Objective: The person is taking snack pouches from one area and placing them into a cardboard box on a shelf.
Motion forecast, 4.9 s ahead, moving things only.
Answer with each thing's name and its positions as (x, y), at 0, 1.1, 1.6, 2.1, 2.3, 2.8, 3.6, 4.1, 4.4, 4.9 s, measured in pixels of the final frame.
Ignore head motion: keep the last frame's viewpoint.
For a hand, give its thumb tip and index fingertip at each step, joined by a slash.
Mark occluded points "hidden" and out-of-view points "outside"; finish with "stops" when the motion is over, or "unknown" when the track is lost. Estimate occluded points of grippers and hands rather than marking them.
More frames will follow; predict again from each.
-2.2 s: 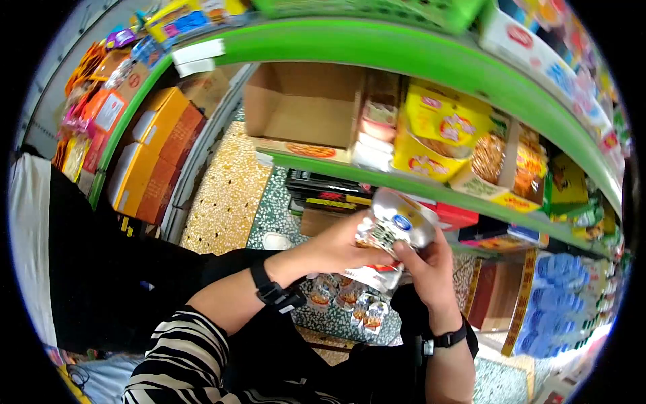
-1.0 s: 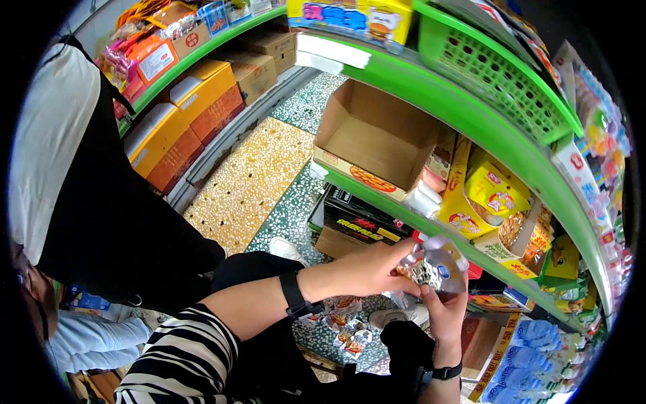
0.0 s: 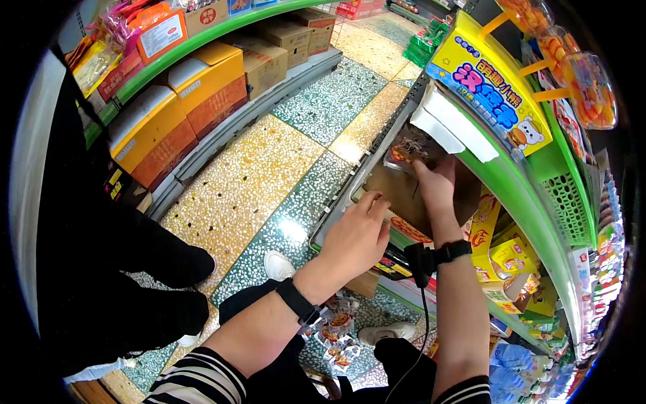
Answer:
stack of silver peanut pouches: (412, 155) (405, 181) (405, 181) (400, 179) (398, 177) (406, 166) (403, 158) (407, 156) stops
left hand: (385, 227)/(383, 204) (385, 225)/(388, 206) (388, 230)/(389, 208) (384, 226)/(387, 205) (385, 226)/(388, 206) (388, 228)/(389, 207) (388, 229)/(389, 206) (393, 253)/(396, 247) (370, 323)/(369, 309) (375, 320)/(375, 304)
right hand: (415, 158)/(437, 146) (554, 379)/(552, 372) (466, 291)/(467, 294) (401, 186)/(414, 185) (396, 191)/(411, 188) (416, 176)/(425, 172) (411, 169)/(422, 168) (427, 310)/(430, 307) (374, 354)/(377, 353) (350, 326)/(357, 323)

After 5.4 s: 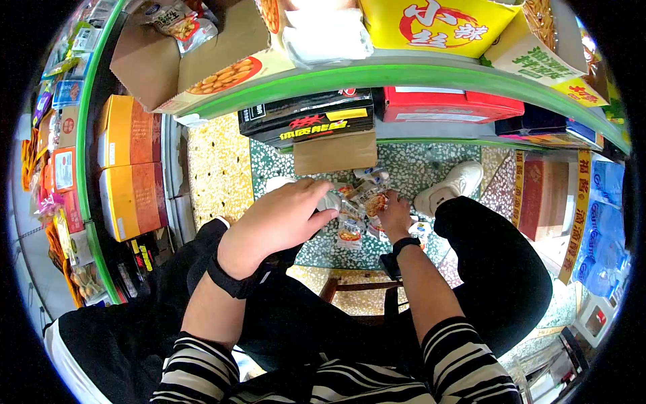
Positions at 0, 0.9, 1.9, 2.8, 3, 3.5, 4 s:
stack of silver peanut pouches: (371, 202) (387, 209) (380, 222) (438, 264) (445, 279) (455, 325) (457, 302)
left hand: (331, 214)/(327, 189) (332, 210)/(325, 188) (342, 247)/(378, 191) (447, 279)/(437, 233) (448, 302)/(429, 256) (465, 344)/(464, 291) (452, 330)/(452, 301)
right hand: (379, 212)/(391, 197) (395, 214)/(399, 197) (409, 246)/(404, 216) (450, 260)/(475, 199) (460, 278)/(477, 239) (490, 283)/(486, 291) (454, 283)/(463, 275)

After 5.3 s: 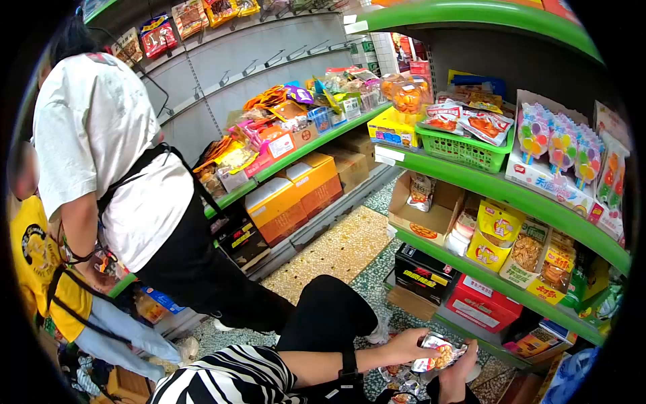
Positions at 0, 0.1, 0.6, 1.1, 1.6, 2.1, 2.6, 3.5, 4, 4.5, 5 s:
stack of silver peanut pouches: (439, 353) (440, 353) (448, 356) (448, 352) (448, 352) (444, 350) (444, 347) (450, 350) (440, 356) (443, 323) (433, 248)
left hand: (438, 355)/(439, 341) (444, 356)/(447, 340) (451, 357)/(452, 347) (451, 350)/(448, 339) (445, 345)/(445, 341) (446, 325)/(441, 335) (444, 320)/(443, 336) (448, 341)/(437, 341) (432, 369)/(437, 354) (436, 335)/(442, 322) (423, 261)/(429, 245)
right hand: (470, 337)/(463, 335) (470, 337)/(463, 333) (475, 335)/(467, 337) (480, 337)/(473, 330) (481, 330)/(473, 329) (475, 331)/(462, 331) (475, 330)/(463, 327) (487, 327)/(475, 331) (462, 333)/(457, 349) (441, 335)/(452, 325) (431, 260)/(455, 240)

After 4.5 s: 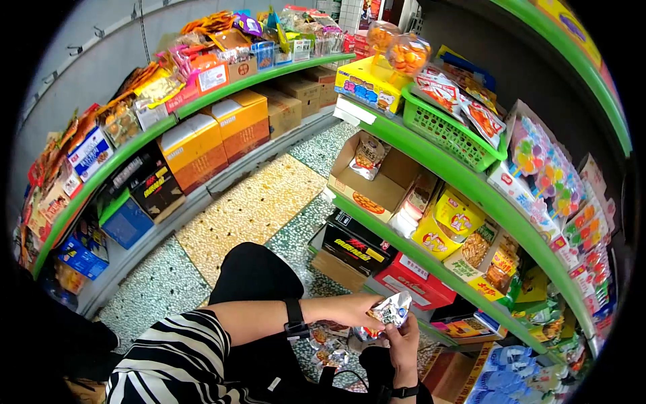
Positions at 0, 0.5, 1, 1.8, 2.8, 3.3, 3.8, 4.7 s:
stack of silver peanut pouches: (390, 312) (392, 236) (363, 195) (384, 161) (394, 172) stops
left hand: (386, 328)/(390, 312) (378, 249)/(383, 227) (352, 208)/(350, 193) (350, 197)/(348, 186) (352, 206)/(350, 195) (352, 206)/(350, 196) (351, 206)/(350, 198) (343, 195)/(344, 189)
right hand: (387, 324)/(397, 313) (387, 247)/(413, 227) (358, 202)/(368, 185) (382, 161)/(396, 167) (403, 166)/(411, 155) (404, 163)/(412, 148) (402, 159)/(414, 148) (386, 181)/(388, 168)

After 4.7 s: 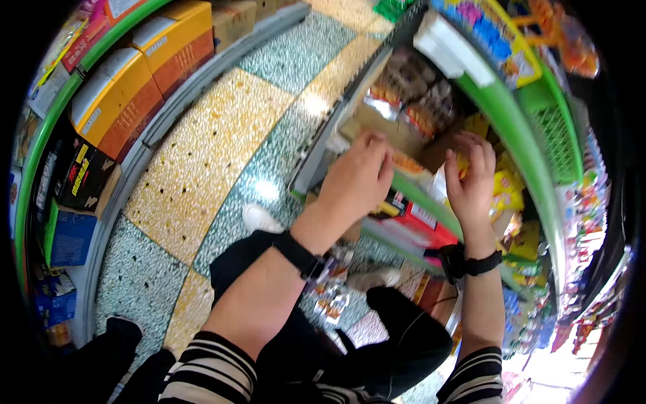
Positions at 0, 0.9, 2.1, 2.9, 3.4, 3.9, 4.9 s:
stack of silver peanut pouches: hidden (379, 258) (390, 264) (496, 276) (537, 314) (534, 331) (549, 321)
left hand: (386, 164)/(385, 153) (376, 246)/(368, 231) (377, 248)/(368, 230) (422, 247)/(426, 219) (405, 268)/(414, 245) (405, 285)/(408, 262) (413, 260)/(408, 266)
right hand: (454, 154)/(461, 139) (337, 275)/(351, 272) (356, 268)/(376, 264) (417, 244)/(429, 222) (432, 245)/(463, 222) (420, 265)/(448, 245) (454, 242)/(448, 239)

